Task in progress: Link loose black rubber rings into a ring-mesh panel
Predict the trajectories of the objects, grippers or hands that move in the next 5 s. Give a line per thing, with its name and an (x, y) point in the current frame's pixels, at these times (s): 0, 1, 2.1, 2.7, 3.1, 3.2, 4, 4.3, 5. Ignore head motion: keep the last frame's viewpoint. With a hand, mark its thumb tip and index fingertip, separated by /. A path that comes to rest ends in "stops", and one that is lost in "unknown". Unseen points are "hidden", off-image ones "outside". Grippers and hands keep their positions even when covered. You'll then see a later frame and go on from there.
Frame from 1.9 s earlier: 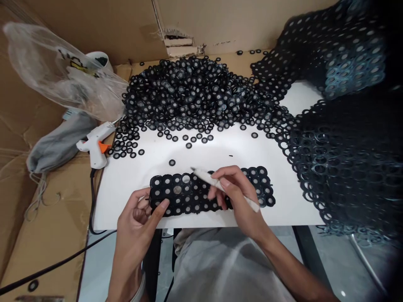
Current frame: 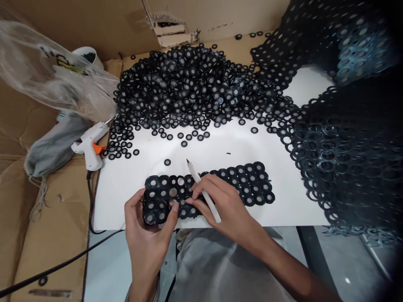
white pen: (204, 191) (204, 191) (205, 191) (205, 191) (204, 191) (206, 192) (265, 210) (269, 205) (234, 225)
left hand: (176, 201)/(148, 190) (137, 209)/(118, 204) (80, 226)/(80, 254) (139, 237)/(137, 252) (129, 237)/(134, 238) (134, 237)/(139, 246) (146, 221)/(151, 228) (162, 213)/(166, 211) (185, 209)/(178, 191)
right hand: (195, 198)/(192, 201) (196, 197)/(192, 201) (198, 198)/(193, 201) (195, 198)/(193, 201) (195, 198)/(193, 202) (197, 200)/(195, 203) (246, 215)/(249, 215) (251, 212)/(251, 210) (213, 213)/(237, 235)

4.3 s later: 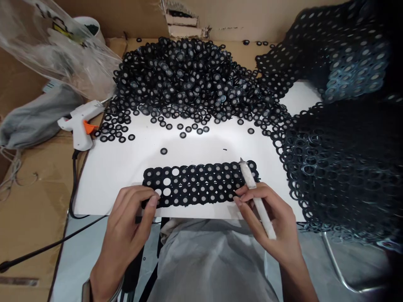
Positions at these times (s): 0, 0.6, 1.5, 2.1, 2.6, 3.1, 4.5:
white pen: (258, 199) (225, 213) (225, 205) (225, 205) (220, 205) (245, 206) (213, 182)
left hand: (153, 200)/(158, 198) (177, 199)/(172, 179) (162, 198)/(161, 184) (177, 199)/(154, 173) (178, 195)/(157, 187) (175, 191)/(155, 182) (188, 188)/(159, 163)
right hand: (240, 204)/(241, 202) (206, 201)/(226, 224) (210, 186)/(223, 218) (210, 187)/(224, 217) (206, 190)/(209, 215) (233, 184)/(243, 220) (205, 190)/(207, 193)

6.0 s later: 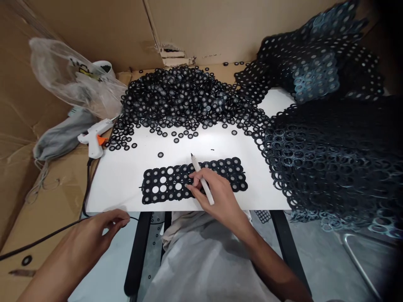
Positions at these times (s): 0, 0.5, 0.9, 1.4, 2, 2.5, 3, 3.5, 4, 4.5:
white pen: (202, 179) (202, 179) (237, 174) (242, 189) (221, 196) (217, 187) (218, 187) (218, 186) (217, 193) (217, 192)
left hand: (127, 221)/(128, 223) (131, 224)/(134, 224) (146, 206)/(150, 201) (152, 199)/(154, 190) (176, 203)/(183, 188) (179, 201)/(185, 188) (179, 200)/(185, 187) stops
right hand: (194, 185)/(196, 188) (193, 188)/(196, 190) (216, 180)/(226, 183) (221, 187)/(235, 203) (202, 182)/(216, 214) (201, 172)/(218, 205) (202, 176)/(216, 207) (202, 183)/(216, 185) (208, 196)/(213, 193) (205, 198)/(218, 192)

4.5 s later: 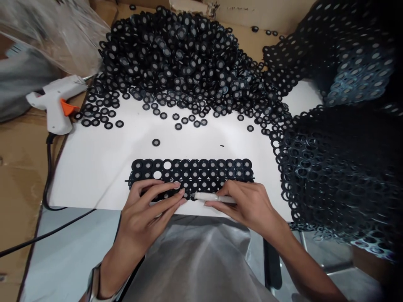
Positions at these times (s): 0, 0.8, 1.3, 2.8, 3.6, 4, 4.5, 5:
white pen: (223, 199) (219, 196) (217, 197) (213, 195) stops
left hand: (178, 199)/(185, 194) (177, 199)/(187, 194) (178, 198)/(187, 193) (176, 201)/(186, 197) (181, 198)/(186, 195) (157, 202)/(164, 204) unknown
right hand: (208, 204)/(222, 198) (203, 201)/(220, 197) (200, 201)/(218, 200) (201, 191)/(210, 197) (202, 195)/(208, 194) (202, 194)/(208, 194) (202, 194)/(209, 195) (203, 193)/(211, 196)

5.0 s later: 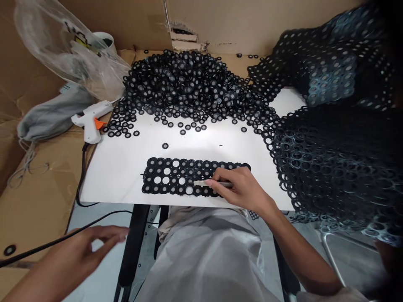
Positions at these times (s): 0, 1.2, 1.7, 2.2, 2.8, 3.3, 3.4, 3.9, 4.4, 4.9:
black rubber ring-mesh strip: (197, 177) hidden (203, 174) (190, 171) (195, 170) (225, 178) stops
white pen: (216, 184) (278, 159) (286, 180) (245, 168) (253, 171) (282, 158) (294, 170) (226, 194) (222, 195) (214, 196)
right hand: (206, 183)/(214, 188) (277, 162)/(267, 162) (264, 170)/(271, 163) (230, 166)/(233, 160) (242, 169)/(240, 168) (265, 159)/(272, 156) (260, 161)/(274, 162) (198, 191)/(204, 198) (207, 190)/(199, 184) (199, 190)/(193, 186)

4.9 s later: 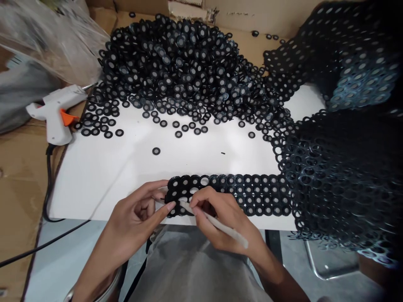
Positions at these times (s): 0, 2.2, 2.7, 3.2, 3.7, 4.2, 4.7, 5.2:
black rubber ring-mesh strip: (228, 195) (231, 197) (231, 197) (231, 197) (230, 196) (225, 194) (218, 191) (217, 191)
white pen: (213, 223) (213, 224) (215, 223) (218, 215) (225, 204) (223, 197) (212, 189) (209, 189)
right hand: (196, 211)/(189, 208) (197, 210)/(187, 214) (200, 210)/(189, 214) (200, 198)/(193, 198) (199, 194)/(193, 190) (197, 183)/(193, 180) (189, 181)/(180, 176) (188, 182)/(178, 177)

